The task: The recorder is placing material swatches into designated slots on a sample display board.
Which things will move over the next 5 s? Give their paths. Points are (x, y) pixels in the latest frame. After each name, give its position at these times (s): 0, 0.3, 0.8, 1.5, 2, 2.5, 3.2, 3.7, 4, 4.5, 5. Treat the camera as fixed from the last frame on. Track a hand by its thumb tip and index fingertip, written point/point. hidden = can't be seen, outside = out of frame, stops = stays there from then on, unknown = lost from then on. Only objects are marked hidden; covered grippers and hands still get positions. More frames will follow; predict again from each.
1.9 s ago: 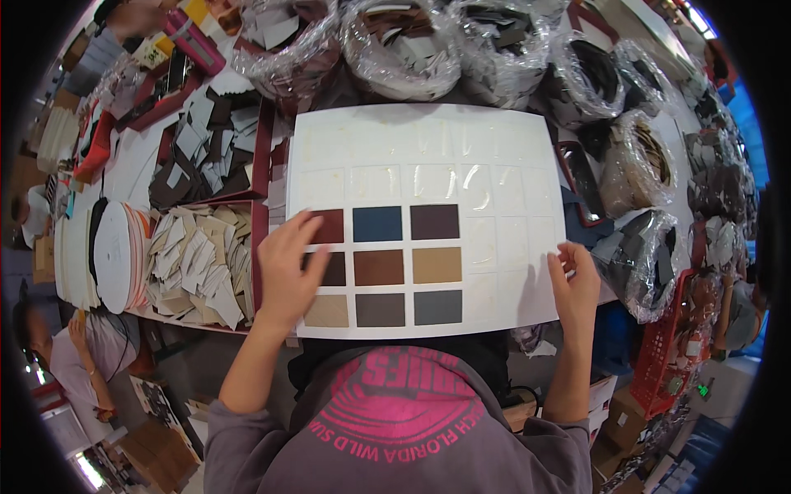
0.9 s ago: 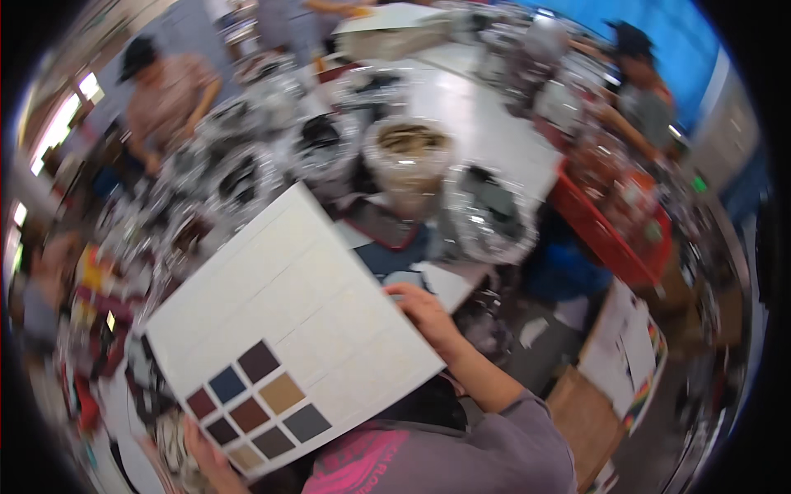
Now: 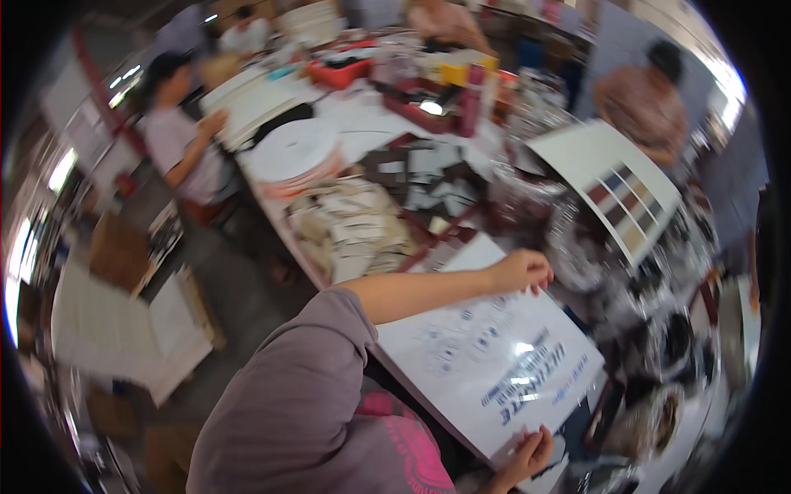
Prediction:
white sample board with glued slots: hidden hidden (213, 91) (213, 91) (321, 148) (371, 199) (476, 348) (488, 341) stops
gray swatch: hidden hidden hidden hidden hidden hidden hidden (629, 492) (630, 491) (573, 454) (448, 396)
beige swatch: hidden hidden hidden hidden hidden hidden hidden hidden hidden (348, 203) (385, 393)
left hand: (547, 276)/(547, 280) (349, 212)/(352, 206) (345, 195)/(354, 185) (216, 174)/(228, 171) (263, 187)/(270, 181) (337, 259)/(350, 248) (361, 347)/(375, 336) (377, 382)/(384, 385) (352, 260)/(353, 262) (342, 195)/(342, 192) (389, 378)/(393, 377)
right hand: (540, 434)/(541, 428) (536, 424)/(538, 417) (545, 418)/(545, 413) (538, 416)/(544, 412) (534, 416)/(536, 412) (452, 342)/(439, 314) (591, 481)/(598, 477) outside outside (565, 475)/(576, 468) (463, 400)/(466, 400)

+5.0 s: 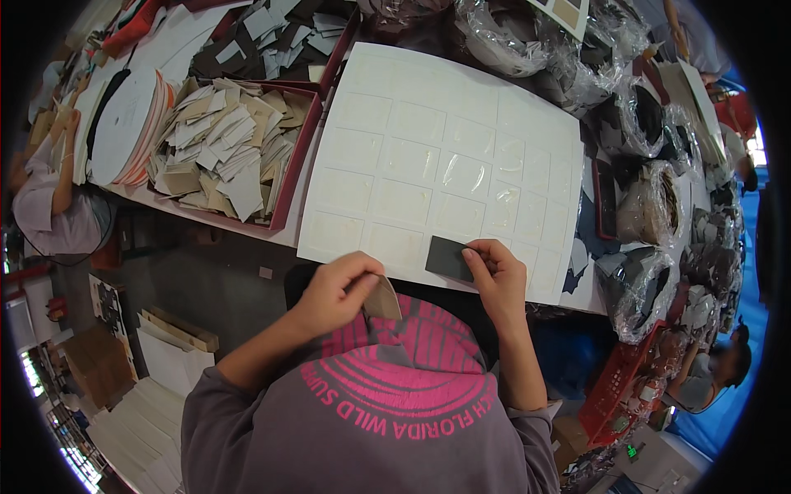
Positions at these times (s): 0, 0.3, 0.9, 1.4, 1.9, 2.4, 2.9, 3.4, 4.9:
beige swatch: (382, 298) (402, 317) (411, 313) (405, 312) (286, 330) (325, 318) (327, 245) (341, 233) (341, 234)
left hand: (374, 278)/(378, 274) (407, 298)/(412, 294) (404, 299)/(407, 292) (394, 292)/(400, 289) (275, 323)/(277, 334) (305, 301)/(312, 309) (305, 244)/(304, 237) (325, 223)/(321, 223) (345, 262)/(350, 229)
right hand: (468, 253)/(470, 250) (465, 253)/(468, 250) (466, 260)/(482, 241) (498, 268)/(511, 259) (477, 333)/(488, 320) (490, 382)/(500, 378) (483, 347)/(495, 340) (500, 316)/(500, 313) (511, 310)/(504, 313)

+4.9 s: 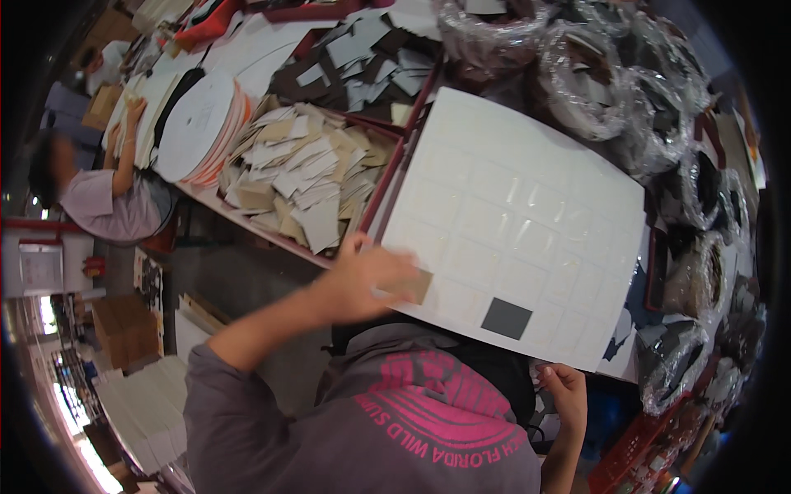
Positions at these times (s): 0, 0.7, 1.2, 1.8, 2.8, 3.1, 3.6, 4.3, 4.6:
black-brown swatch: hidden hidden (415, 197) (419, 239) stops
golden tan swatch: hidden hidden (725, 278) (628, 317) (609, 317) (605, 315) (601, 311) (518, 280) (521, 279)
left hand: (405, 306)/(414, 275) (374, 86)/(373, 81) (392, 201)/(387, 181) (403, 227)/(400, 222) (401, 234)/(395, 211) (401, 238)/(395, 213) (426, 306)/(430, 245) (474, 332)/(478, 290) (499, 342)/(501, 289)
right hand: (549, 368)/(542, 370) (708, 307)/(704, 303) (729, 284)/(732, 289) (642, 330)/(643, 326) (627, 326)/(627, 323) (623, 323)/(623, 321) (620, 318)/(620, 314) (539, 275)/(540, 278) (538, 275)/(539, 277)

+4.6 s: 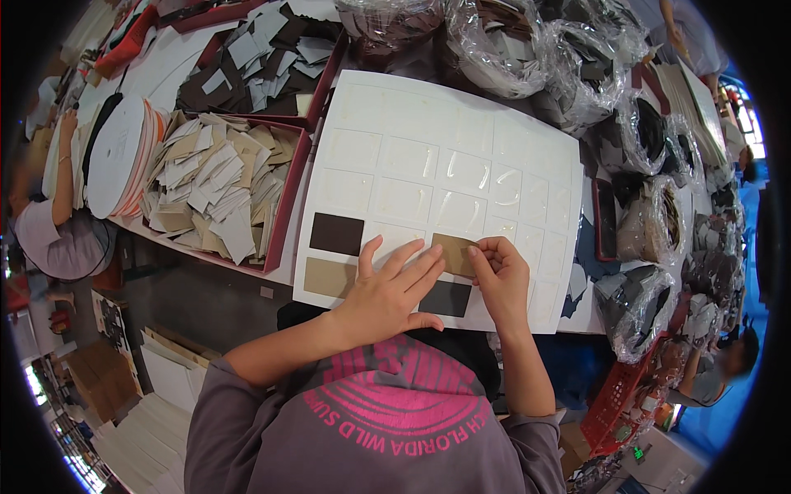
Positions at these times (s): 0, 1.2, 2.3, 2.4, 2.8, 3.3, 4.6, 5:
dark purple swatch: hidden hidden (598, 193) (505, 225) (459, 219) (459, 213) stops
maroon swatch: hidden hidden outside outside (391, 193) (420, 271) (401, 277) (340, 190)
left hand: (443, 323)/(435, 269) (438, 325)/(446, 267) outside outside (392, 181)/(403, 177) (405, 266)/(413, 261) (391, 289)/(398, 280) (323, 184)/(320, 182)
right hand: (473, 248)/(475, 250) (603, 180)/(610, 181) (615, 195)/(613, 183) (527, 217)/(521, 209) (472, 209)/(473, 206) (471, 206)/(470, 202) (418, 288)/(417, 268) (438, 273)/(430, 265)

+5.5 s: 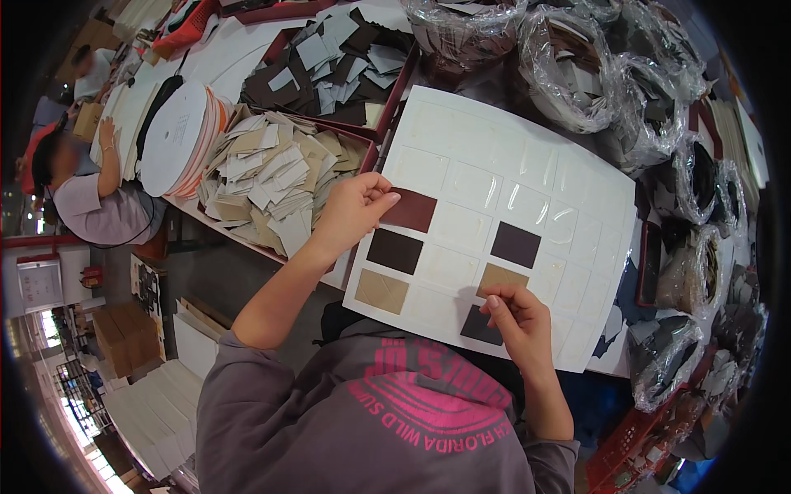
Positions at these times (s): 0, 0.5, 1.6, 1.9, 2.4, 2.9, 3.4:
reddish brown swatch: hidden hidden hidden hidden hidden (584, 49) (408, 191)
dark taupe swatch: hidden hidden hidden hidden hidden (648, 104) (513, 311)
left hand: (395, 198)/(391, 196) (394, 202)/(383, 178) (485, 163)/(482, 151) (560, 81)/(569, 73) (555, 73)/(571, 78) (576, 57)/(586, 61) (392, 195)/(393, 167)
right hand: (493, 299)/(486, 293) (494, 302)/(488, 295) (509, 292)/(504, 283) (571, 262)/(567, 251) (652, 108)/(655, 105) (652, 111)/(652, 108) (538, 308)/(535, 298)

